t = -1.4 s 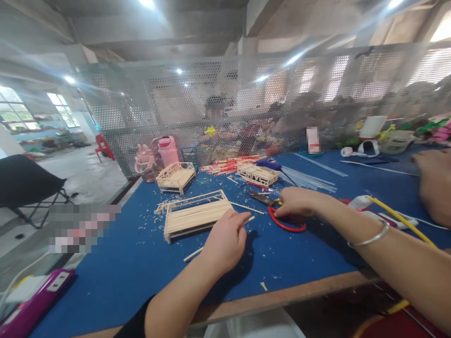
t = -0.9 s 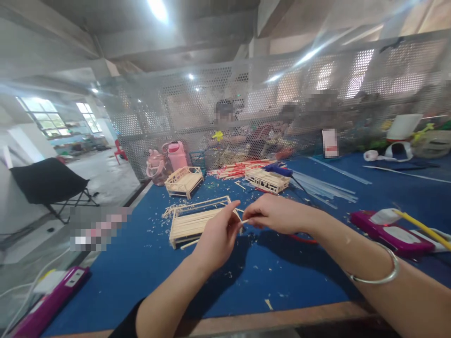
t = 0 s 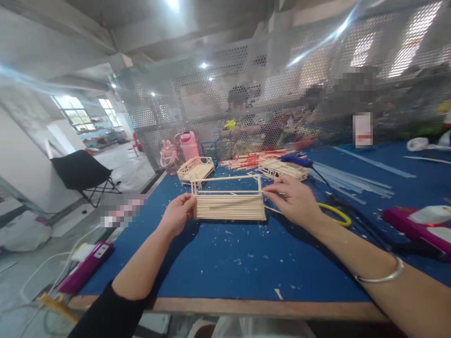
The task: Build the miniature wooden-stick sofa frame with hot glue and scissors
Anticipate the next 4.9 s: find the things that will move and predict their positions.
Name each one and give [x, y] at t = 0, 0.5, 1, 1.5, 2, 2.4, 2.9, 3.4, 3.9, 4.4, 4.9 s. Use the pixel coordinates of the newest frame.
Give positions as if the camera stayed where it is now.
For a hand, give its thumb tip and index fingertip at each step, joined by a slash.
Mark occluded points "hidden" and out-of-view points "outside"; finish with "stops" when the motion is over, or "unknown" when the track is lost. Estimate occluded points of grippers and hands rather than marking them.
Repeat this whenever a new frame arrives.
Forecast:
red and yellow handled scissors: [328, 215] [328, 215] [328, 215] [328, 215] [328, 215] [328, 215] [328, 215] [328, 215] [328, 215] [328, 215] [303, 204]
thin wooden stick: [230, 192] [229, 202] [228, 201] [231, 199] [232, 200] [230, 198] [229, 195] [228, 198] [229, 197] [226, 198] [221, 197]
left hand: [204, 196]/[199, 200] [200, 209]/[200, 204] [203, 204]/[202, 205] [205, 202]/[201, 205] [206, 206]/[200, 207] [204, 203]/[201, 203] [204, 199]/[200, 200] [202, 200]/[200, 202] [201, 198]/[197, 202] [254, 196]/[256, 198] [255, 191]/[259, 193]
right hand: [266, 191]/[261, 194] [260, 200]/[255, 202] [262, 200]/[254, 201] [267, 197]/[263, 202] [266, 195]/[265, 199] [261, 194]/[270, 186] [264, 194]/[267, 183] [260, 194]/[264, 185] [258, 191]/[265, 185] [261, 191]/[267, 183] [292, 197]/[296, 196]

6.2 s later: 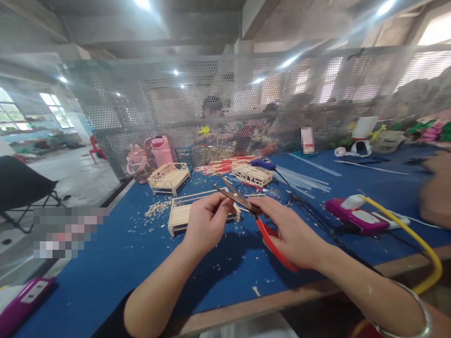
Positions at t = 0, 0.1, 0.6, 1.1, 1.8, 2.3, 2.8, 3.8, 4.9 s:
red and yellow handled scissors: [256, 216] [258, 216] [260, 214] [259, 213] [258, 214] [259, 211] [259, 212] [274, 204] [284, 208]
thin wooden stick: [220, 207] [221, 208] hidden hidden [212, 217] hidden hidden [215, 224] [231, 169]
left hand: [231, 198]/[238, 209] [232, 199]/[239, 210] [236, 202]/[241, 215] [238, 203]/[247, 202] [237, 203]/[242, 202] [238, 202]/[246, 211] [240, 204]/[243, 204] [240, 215]/[252, 207] [185, 204]/[179, 211]
right hand: [261, 227]/[243, 204] [262, 228]/[243, 205] [258, 223]/[256, 208] [261, 225]/[254, 215] [260, 222]/[262, 220] [264, 223]/[257, 214] [264, 225]/[258, 215] [271, 210]/[285, 209] [242, 186]/[243, 191]

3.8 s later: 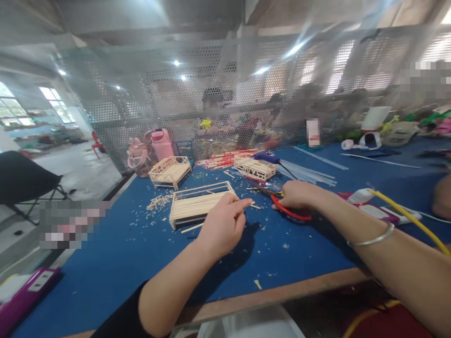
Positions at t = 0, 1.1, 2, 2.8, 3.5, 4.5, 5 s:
red and yellow handled scissors: [276, 197] [284, 202] stops
long wooden-stick sofa frame: [201, 205] [207, 205] [211, 211] [207, 205] [206, 205] stops
thin wooden stick: [215, 218] [232, 162] [204, 203] [209, 200] stops
left hand: [241, 208]/[253, 200] [185, 197]/[178, 205] [176, 199]/[174, 203] [181, 203]/[173, 203] [182, 209]/[177, 210] [180, 210]/[177, 207] [180, 205]/[177, 208]
right hand: [273, 203]/[287, 203] [243, 179]/[244, 185] [232, 200]/[228, 203] [238, 197]/[243, 198] [237, 197]/[240, 197] [253, 182]/[248, 181] [259, 158]/[261, 154]

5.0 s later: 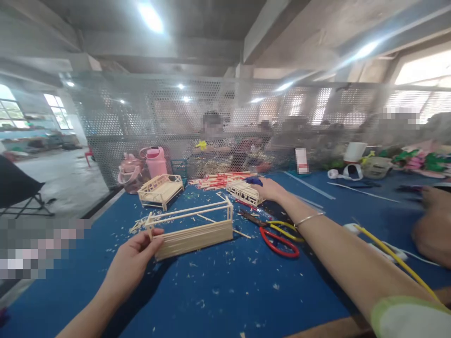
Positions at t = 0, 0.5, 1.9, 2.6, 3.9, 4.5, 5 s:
thin wooden stick: [196, 228] [195, 229] [194, 262] stops
blue hot glue gun: [256, 181] [268, 165] [274, 236] [271, 238] [268, 241] [275, 244] [270, 245]
left hand: [167, 236]/[163, 236] [166, 232]/[164, 240] [167, 248]/[166, 242] [167, 249]/[169, 242] stops
right hand: [252, 185]/[254, 180] [267, 163]/[265, 177] [269, 250]/[262, 242] [267, 251]/[261, 244] [266, 253]/[259, 232] [272, 255]/[266, 235] [269, 264]/[268, 245]

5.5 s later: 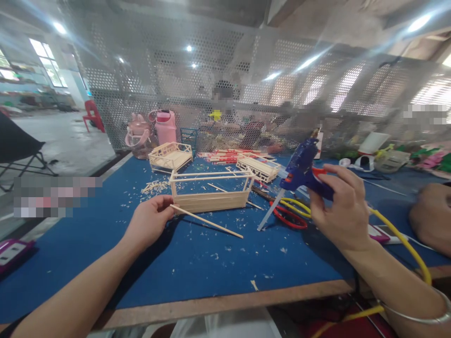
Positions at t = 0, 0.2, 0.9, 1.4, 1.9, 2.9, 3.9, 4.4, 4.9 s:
blue hot glue gun: [303, 169] [303, 170] [293, 184] [216, 193] [214, 194] [214, 194] [281, 197] stops
right hand: [311, 192]/[308, 178] [311, 195]/[305, 183] [282, 203]/[283, 206] [219, 202]/[214, 201] [216, 204]/[214, 208] [215, 206]/[214, 209] [285, 210]/[278, 196] [282, 211]/[274, 195] [281, 209]/[274, 193]

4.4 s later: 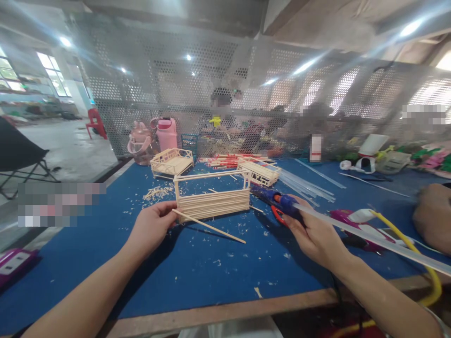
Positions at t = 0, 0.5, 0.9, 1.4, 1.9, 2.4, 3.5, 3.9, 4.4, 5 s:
thin wooden stick: [209, 226] [209, 226] [209, 227] [210, 227] [209, 229] [206, 226] [214, 200] [211, 200] [218, 195] [217, 196]
blue hot glue gun: [283, 203] [284, 201] [284, 201] [286, 159] [265, 161] [272, 165] stops
left hand: [185, 212]/[186, 207] [184, 211]/[185, 206] [182, 212]/[184, 207] [184, 211]/[185, 208] [185, 212]/[184, 208] [186, 213]/[187, 211] [188, 214]/[187, 212] [189, 214]/[187, 212] [191, 206]/[177, 203] [249, 199]/[248, 192]
right hand: [284, 215]/[276, 199] [283, 213]/[275, 197] [286, 213]/[278, 201] [286, 163]/[283, 152] [266, 160]/[265, 159] [233, 236]/[228, 241] [246, 198]/[238, 200] [245, 200]/[233, 201] [253, 209]/[250, 202] [247, 203]/[247, 206]

